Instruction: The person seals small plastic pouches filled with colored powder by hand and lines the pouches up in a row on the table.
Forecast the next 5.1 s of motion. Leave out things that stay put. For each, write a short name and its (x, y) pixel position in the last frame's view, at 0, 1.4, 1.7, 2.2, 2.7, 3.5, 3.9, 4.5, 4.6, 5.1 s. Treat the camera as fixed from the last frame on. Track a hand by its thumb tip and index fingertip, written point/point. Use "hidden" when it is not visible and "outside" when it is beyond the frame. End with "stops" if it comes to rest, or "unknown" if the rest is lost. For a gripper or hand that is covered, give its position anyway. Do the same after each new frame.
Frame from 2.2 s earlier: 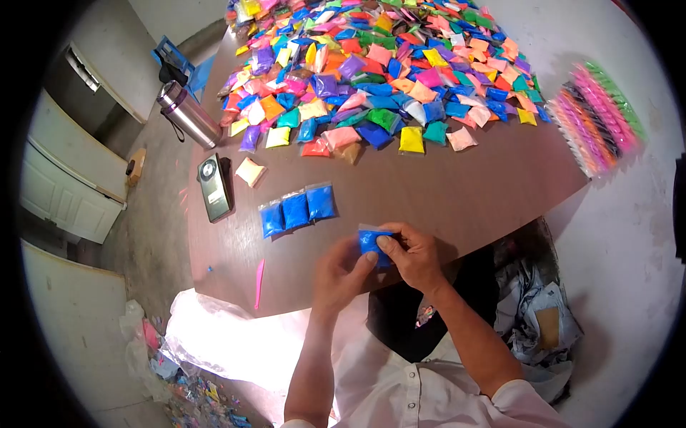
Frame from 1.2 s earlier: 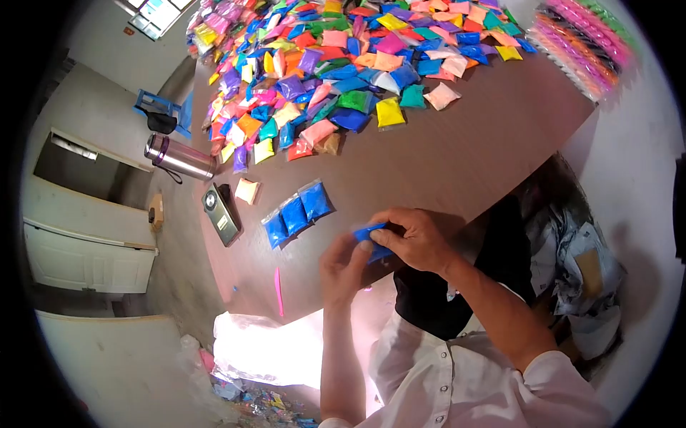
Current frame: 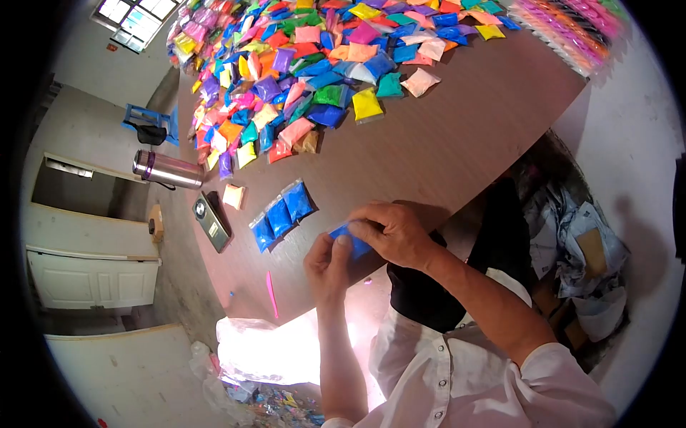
blue powder pouch: (349, 240) (345, 225) (345, 222) (346, 226) (349, 233) (351, 243) (355, 245) (344, 235) (346, 236) (341, 229)
left hand: (343, 235)/(348, 240) (348, 238)/(345, 225) (352, 237)/(348, 225) (349, 236)/(348, 227) (346, 238)/(348, 232) (340, 240)/(342, 236) (336, 238)/(340, 237) (345, 238)/(346, 234) (345, 237)/(347, 233) (345, 239)/(343, 229)

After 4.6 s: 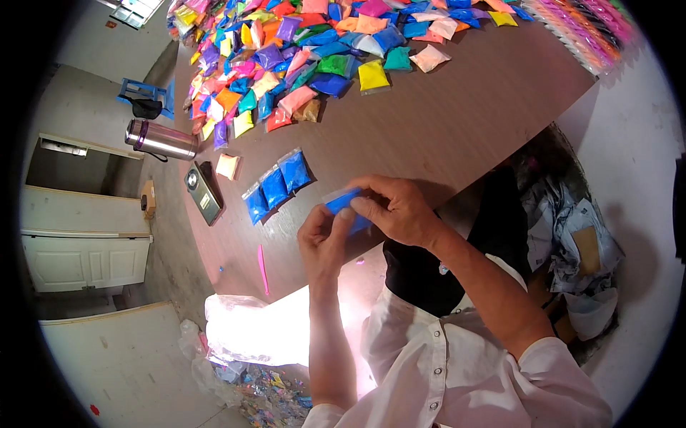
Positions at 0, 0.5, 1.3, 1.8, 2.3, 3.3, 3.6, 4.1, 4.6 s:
blue powder pouch: (346, 208) (342, 200) (348, 193) (348, 200) (355, 215) (240, 216) stops
left hand: (345, 209)/(347, 205) (345, 211)/(343, 201) (349, 210)/(346, 196) (349, 212)/(348, 200) (342, 210)/(344, 207) (228, 209)/(234, 210) (228, 206)/(224, 206) (224, 196)/(219, 194) (227, 150)/(223, 149)

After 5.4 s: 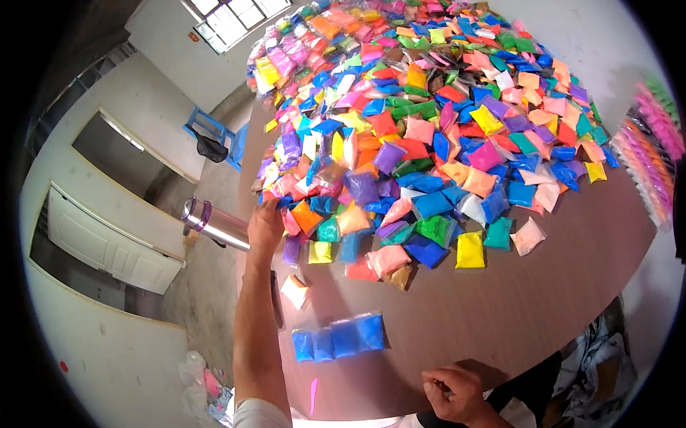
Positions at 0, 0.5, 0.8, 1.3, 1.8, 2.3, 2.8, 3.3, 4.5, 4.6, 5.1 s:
blue powder pouch: (264, 199) (363, 326) (452, 371) (431, 375) (424, 385) (419, 397) (420, 400) (418, 392) (420, 377) stops
left hand: (281, 211)/(279, 199) (344, 332)/(355, 319) (435, 398)/(441, 389) (417, 386)/(415, 372) (415, 387)/(419, 378) (414, 387)/(419, 379) (409, 385)/(415, 385) (416, 387)/(422, 382) (413, 385)/(416, 373) stops
right hand: (428, 382)/(430, 375) (430, 384)/(431, 373) (454, 384)/(447, 376) (448, 379)/(440, 368) (433, 386)/(434, 380) (427, 391)/(428, 386) (428, 391)/(431, 389) (431, 388)/(434, 383) (429, 391)/(436, 375) stops

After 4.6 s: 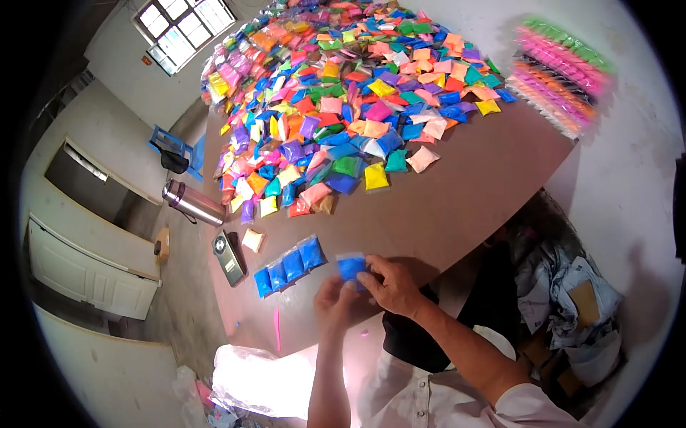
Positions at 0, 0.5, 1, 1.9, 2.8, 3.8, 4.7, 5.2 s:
blue powder pouch: (353, 269) (351, 268) (350, 273) (356, 291) (356, 290) (352, 276) (387, 208) (389, 214)
left hand: (350, 281)/(352, 273) (349, 282)/(348, 273) (348, 281)/(350, 276) (346, 283)/(349, 281) (340, 281)/(348, 280) (351, 284)/(354, 278) (390, 222)/(388, 210) (384, 219)/(387, 216)
right hand: (359, 277)/(362, 264) (359, 278)/(362, 267) (360, 282)/(364, 275) (361, 278)/(359, 274) (357, 281)/(358, 276) (354, 279)/(365, 281) (393, 208)/(398, 215) (399, 207)/(395, 206)

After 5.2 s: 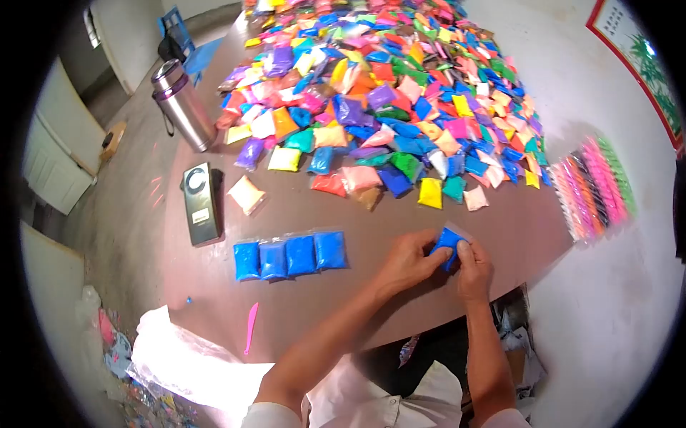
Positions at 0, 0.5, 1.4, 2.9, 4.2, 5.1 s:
blue powder pouch: (448, 246) (445, 252) (441, 260) (453, 240) (452, 237) (447, 241)

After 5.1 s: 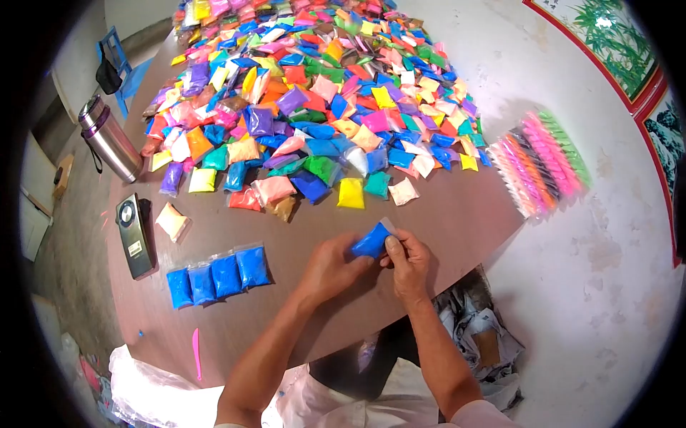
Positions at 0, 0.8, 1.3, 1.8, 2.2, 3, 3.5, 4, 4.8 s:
blue powder pouch: (372, 242) (371, 246) (432, 252) (449, 308) (387, 336) (297, 271) (295, 266) (285, 263) (291, 267)
left hand: (370, 260)/(364, 247) (377, 257)/(367, 251) (361, 247)/(365, 244) (436, 335)/(433, 316) (370, 361)/(361, 363) (273, 340)/(270, 346) stops
right hand: (388, 241)/(385, 235) (387, 242)/(382, 238) (445, 244)/(430, 239) (456, 308)/(441, 298) (405, 324)/(395, 318) (299, 251)/(299, 246) (300, 283)/(300, 256) (290, 283)/(287, 255) (295, 285)/(296, 251)

